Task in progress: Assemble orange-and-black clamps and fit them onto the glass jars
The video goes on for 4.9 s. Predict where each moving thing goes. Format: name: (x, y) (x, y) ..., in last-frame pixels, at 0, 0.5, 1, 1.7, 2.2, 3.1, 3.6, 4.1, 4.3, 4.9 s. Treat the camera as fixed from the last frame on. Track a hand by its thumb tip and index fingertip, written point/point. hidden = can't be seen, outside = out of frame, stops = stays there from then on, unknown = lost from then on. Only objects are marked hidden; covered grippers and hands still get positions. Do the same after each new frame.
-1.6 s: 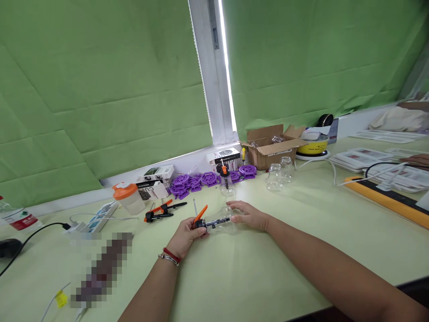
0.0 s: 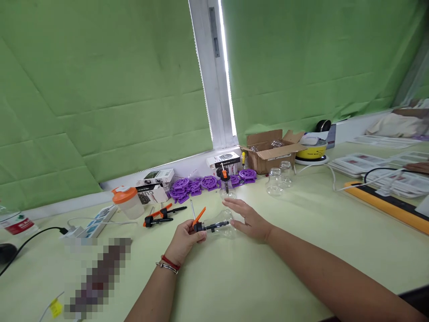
orange-and-black clamp: (204, 226) (217, 215) (242, 186) (244, 176) stops
clear glass jar: (226, 224) (233, 214) (250, 198) (245, 189) stops
orange-and-black clamp: (169, 211) (169, 211) (169, 211) (169, 211) (169, 211) (171, 209) (173, 205) (180, 203) (189, 208) (195, 223)
clear glass jar: (275, 182) (275, 182) (275, 182) (275, 182) (275, 182) (273, 181) (271, 181) (274, 180) (273, 180) (274, 173)
left hand: (208, 232)/(203, 230) (210, 232)/(204, 215) (199, 223)/(193, 216) (163, 222)/(156, 213) (175, 221)/(171, 209) (180, 222)/(178, 210) (179, 223)/(176, 212) (175, 216)/(174, 204) (186, 217)/(184, 208) (193, 230)/(191, 218)
right hand: (232, 223)/(223, 203) (238, 225)/(228, 204) (247, 205)/(252, 191) (244, 194)/(249, 181) (249, 188)/(253, 179) (266, 192)/(282, 183) (265, 191)/(280, 183) (265, 189)/(280, 183) (265, 188)/(280, 183) (265, 182)/(283, 176)

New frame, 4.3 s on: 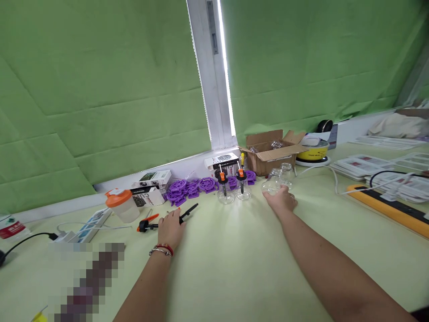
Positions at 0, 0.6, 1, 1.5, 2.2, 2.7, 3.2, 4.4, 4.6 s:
orange-and-black clamp: (184, 215) (190, 231) (191, 232) (193, 232) (201, 234) (200, 235) (200, 236) (204, 241) (202, 238)
clear glass jar: (273, 182) (274, 176) (230, 201) (227, 220) (224, 225) (224, 226) (225, 226) (228, 229) (226, 226)
left hand: (182, 221)/(181, 212) (189, 236)/(188, 222) (192, 236)/(190, 226) (198, 236)/(193, 222) (206, 238)/(201, 222) (200, 229)/(202, 221) (201, 230)/(201, 224) (207, 238)/(205, 230) (205, 235)/(201, 228)
right hand: (264, 191)/(281, 186) (265, 186)/(283, 178) (241, 213)/(234, 194) (249, 226)/(228, 211) (238, 233)/(221, 217) (238, 234)/(221, 218) (235, 238)/(223, 211) (230, 213)/(227, 222) (231, 216)/(226, 204)

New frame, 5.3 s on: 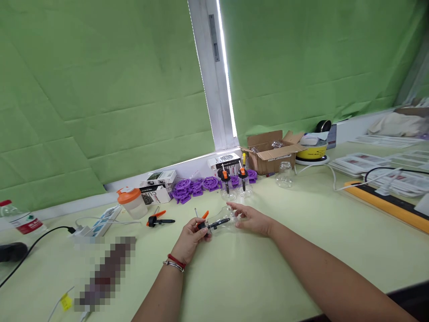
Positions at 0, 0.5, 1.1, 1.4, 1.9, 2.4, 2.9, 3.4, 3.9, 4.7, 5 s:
right hand: (236, 225)/(228, 204) (233, 210)/(232, 219) (235, 216)/(229, 204) (237, 228)/(230, 207) (233, 211)/(231, 219) (234, 218)/(230, 206) (235, 230)/(228, 208) (231, 210)/(232, 223) (235, 228)/(229, 204) unknown

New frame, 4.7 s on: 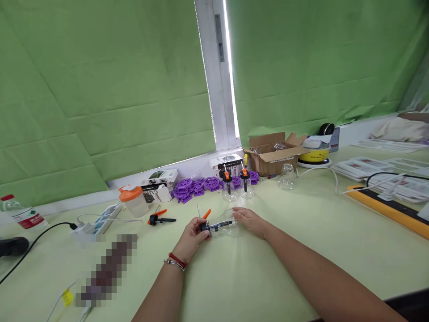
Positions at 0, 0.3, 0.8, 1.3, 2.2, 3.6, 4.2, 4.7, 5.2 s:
orange-and-black clamp: (210, 225) (209, 225) (209, 225) (211, 224) (210, 225) (209, 224) (210, 224) (208, 217) (216, 207)
left hand: (211, 232)/(207, 223) (211, 231)/(207, 224) (211, 231)/(207, 224) (212, 230)/(207, 222) (211, 232)/(207, 223) (210, 230)/(205, 222) (211, 230)/(206, 222) (207, 221)/(194, 208) (196, 219)/(190, 207)

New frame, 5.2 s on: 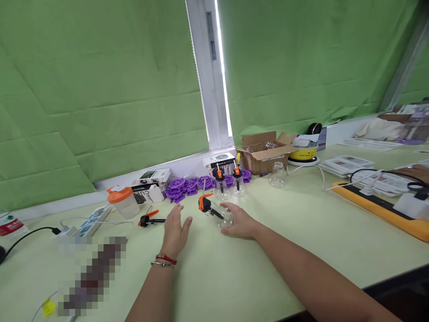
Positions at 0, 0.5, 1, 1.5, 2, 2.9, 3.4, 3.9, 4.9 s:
orange-and-black clamp: (208, 207) (221, 202) (208, 197) (203, 187) (201, 182) stops
clear glass jar: (224, 217) (225, 216) (211, 213) (205, 200) (204, 195) stops
orange-and-black clamp: (149, 220) (149, 220) (150, 222) (171, 223) (173, 224) (175, 223) (176, 224) (177, 222) (194, 219)
clear glass jar: (278, 175) (278, 175) (278, 175) (278, 175) (278, 175) (278, 175) (277, 176) (264, 186) (222, 218)
left hand: (188, 219)/(182, 207) (175, 225)/(168, 221) (181, 228)/(174, 223) (174, 218)/(172, 212) (178, 220)/(167, 218) (177, 217)/(168, 220) (181, 222)/(173, 222) (185, 222)/(177, 224) (191, 215)/(193, 219)
right hand: (224, 233)/(221, 206) (228, 230)/(226, 207) (215, 223)/(214, 202) (208, 210)/(210, 191) (212, 208)/(211, 204) (270, 182)/(288, 174) (271, 183)/(285, 179) unknown

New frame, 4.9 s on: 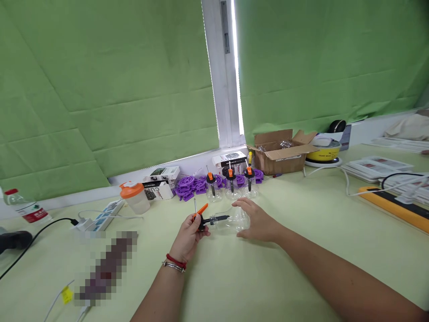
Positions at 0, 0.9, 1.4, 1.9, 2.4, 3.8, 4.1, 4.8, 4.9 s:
orange-and-black clamp: (206, 220) (211, 226) (211, 228) (210, 229) (214, 231) (211, 230) stops
clear glass jar: (233, 219) (230, 224) (230, 227) (230, 230) (233, 230) (232, 225) stops
left hand: (201, 215)/(203, 219) (204, 214)/(208, 222) (205, 214)/(209, 224) (206, 215)/(208, 225) (211, 217)/(210, 227) (203, 214)/(212, 227) stops
right hand: (241, 234)/(233, 206) (236, 241)/(228, 213) (235, 239)/(227, 217) (232, 249)/(226, 214) (233, 221)/(230, 216) (237, 222)/(230, 210) unknown

